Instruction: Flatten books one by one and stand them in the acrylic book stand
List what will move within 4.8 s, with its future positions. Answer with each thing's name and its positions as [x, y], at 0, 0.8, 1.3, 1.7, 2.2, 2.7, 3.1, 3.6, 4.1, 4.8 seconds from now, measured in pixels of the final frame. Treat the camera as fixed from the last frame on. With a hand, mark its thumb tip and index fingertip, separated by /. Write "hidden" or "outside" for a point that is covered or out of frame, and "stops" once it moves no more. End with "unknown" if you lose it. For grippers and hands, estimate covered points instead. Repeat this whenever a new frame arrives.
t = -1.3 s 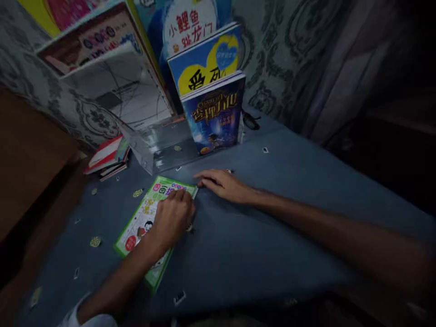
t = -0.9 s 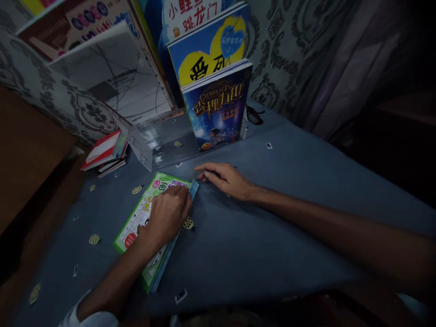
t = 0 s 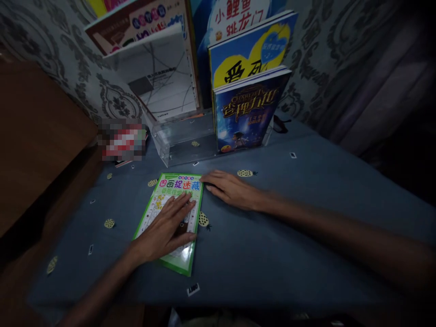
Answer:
left hand: [193, 236]/[198, 202] [188, 261]/[198, 240] [180, 253]/[197, 243] [185, 261]/[196, 244] [193, 201]/[201, 190] [195, 186]/[200, 176] [166, 190]/[169, 178] [162, 192]/[164, 180] [157, 205]/[160, 188] [188, 186]/[193, 175]
right hand: [205, 188]/[197, 187] [199, 190]/[190, 182] [200, 211]/[190, 210] [198, 243]/[193, 247] [199, 254]/[196, 256] [199, 248]/[193, 250] [196, 209]/[187, 203] [193, 185]/[189, 179] [193, 186]/[188, 179] [200, 179]/[191, 167]

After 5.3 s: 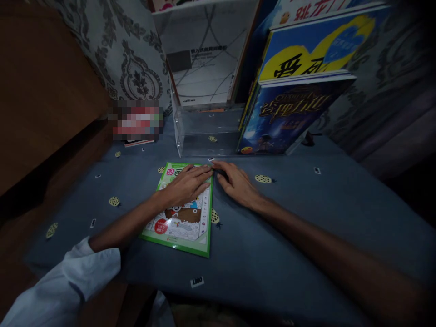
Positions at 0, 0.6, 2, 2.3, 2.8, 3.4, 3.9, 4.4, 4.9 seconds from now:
green children's picture book: [183, 206] [180, 204] [180, 203] [180, 201] [182, 204] [179, 205] [197, 167] [214, 205] [214, 205]
left hand: [210, 184]/[216, 174] [201, 261]/[215, 243] [185, 275]/[197, 250] [214, 278]/[217, 247] [190, 213]/[196, 194] [164, 178]/[162, 171] [169, 152]/[173, 134] [179, 217]/[201, 214] [177, 216]/[201, 212]
right hand: [218, 175]/[208, 161] [207, 183]/[205, 174] [206, 185]/[204, 175] [206, 184]/[204, 171] [206, 186]/[204, 171] [198, 212]/[199, 182] [229, 162]/[216, 157] [249, 212]/[231, 212] [177, 188]/[169, 176]

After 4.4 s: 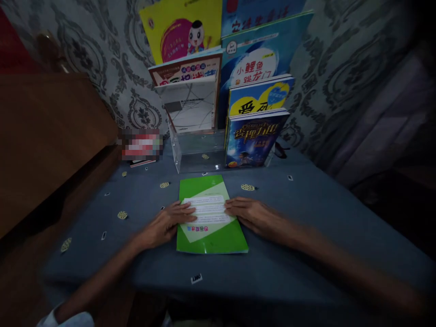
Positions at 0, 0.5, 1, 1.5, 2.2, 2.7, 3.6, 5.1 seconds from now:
green children's picture book: [208, 212] [208, 212] [207, 214] [209, 216] [210, 216] [210, 218] [209, 217] [207, 225]
left hand: [180, 224]/[197, 219] [178, 224]/[197, 218] [178, 223]/[197, 217] [177, 227]/[196, 216] [192, 195]/[195, 185] [217, 190]/[222, 182] [225, 197]/[232, 189] [237, 274]/[248, 254]
right hand: [236, 216]/[222, 217] [177, 199]/[170, 191] [203, 190]/[206, 174] [207, 194]/[207, 179] [217, 192]/[216, 184] [220, 196]/[216, 185] [229, 207]/[218, 198] [256, 295]/[235, 268]

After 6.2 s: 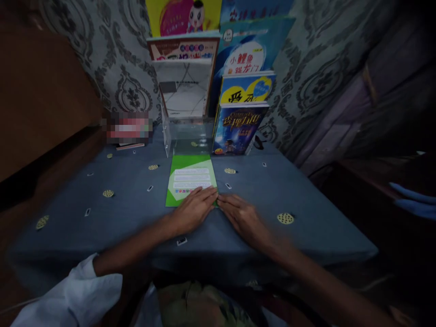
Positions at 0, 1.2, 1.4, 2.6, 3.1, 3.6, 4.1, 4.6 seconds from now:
green children's picture book: [191, 178] [188, 179] [187, 179] [192, 186] [194, 188] stops
left hand: [214, 205]/[220, 195] [175, 227]/[174, 207] [174, 224]/[175, 206] [165, 214]/[173, 212] [177, 196]/[180, 181] [180, 174]/[181, 165] [181, 175]/[178, 166] [189, 171]/[188, 162]
right hand: [222, 206]/[211, 207] [195, 221]/[184, 211] [175, 222]/[162, 205] [171, 180]/[163, 174] [175, 171]/[165, 167] [180, 169]/[170, 160] [202, 166]/[197, 160] [208, 166]/[202, 159]

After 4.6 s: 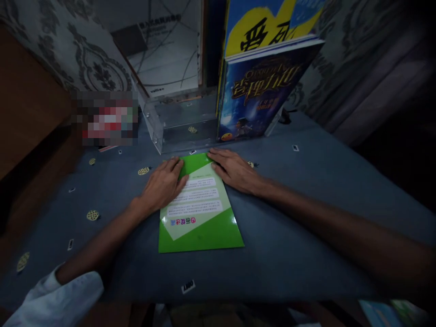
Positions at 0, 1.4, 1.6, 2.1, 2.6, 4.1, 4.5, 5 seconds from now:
green children's picture book: [196, 199] [194, 199] [195, 201] [194, 202] [193, 217] [190, 185] [191, 186] [182, 190]
left hand: [186, 175]/[184, 161] [210, 167]/[216, 155] [209, 167]/[216, 156] [216, 197]/[225, 184] [226, 264]/[242, 242] [174, 191]/[173, 173] [177, 181]/[176, 167] [169, 177]/[167, 162]
right hand: [212, 164]/[203, 154] [223, 234]/[213, 199] [229, 253]/[217, 210] [228, 252]/[218, 215] [230, 253]/[221, 208] [208, 190]/[202, 174] [201, 162]/[198, 151] [191, 164]/[187, 153]

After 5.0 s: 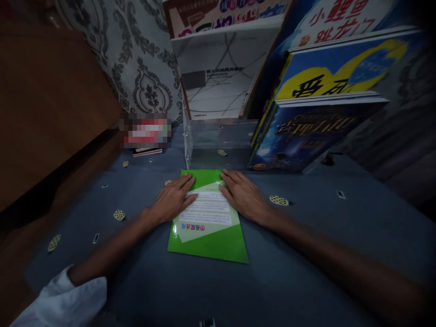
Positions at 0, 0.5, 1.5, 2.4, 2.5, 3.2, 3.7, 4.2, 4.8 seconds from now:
left hand: [196, 196]/[195, 180] [195, 188]/[193, 175] [226, 182]/[232, 177] [233, 260]/[250, 255] [234, 260]/[251, 256] [183, 185]/[188, 179] [169, 255]/[183, 240] [171, 262]/[182, 249] [173, 261]/[181, 245]
right hand: [220, 187]/[215, 175] [221, 186]/[216, 172] [234, 180]/[222, 167] [223, 184]/[221, 176] [223, 184]/[221, 176] [221, 185]/[220, 177] [220, 186]/[216, 177] [208, 239]/[199, 214] [231, 276]/[215, 237]

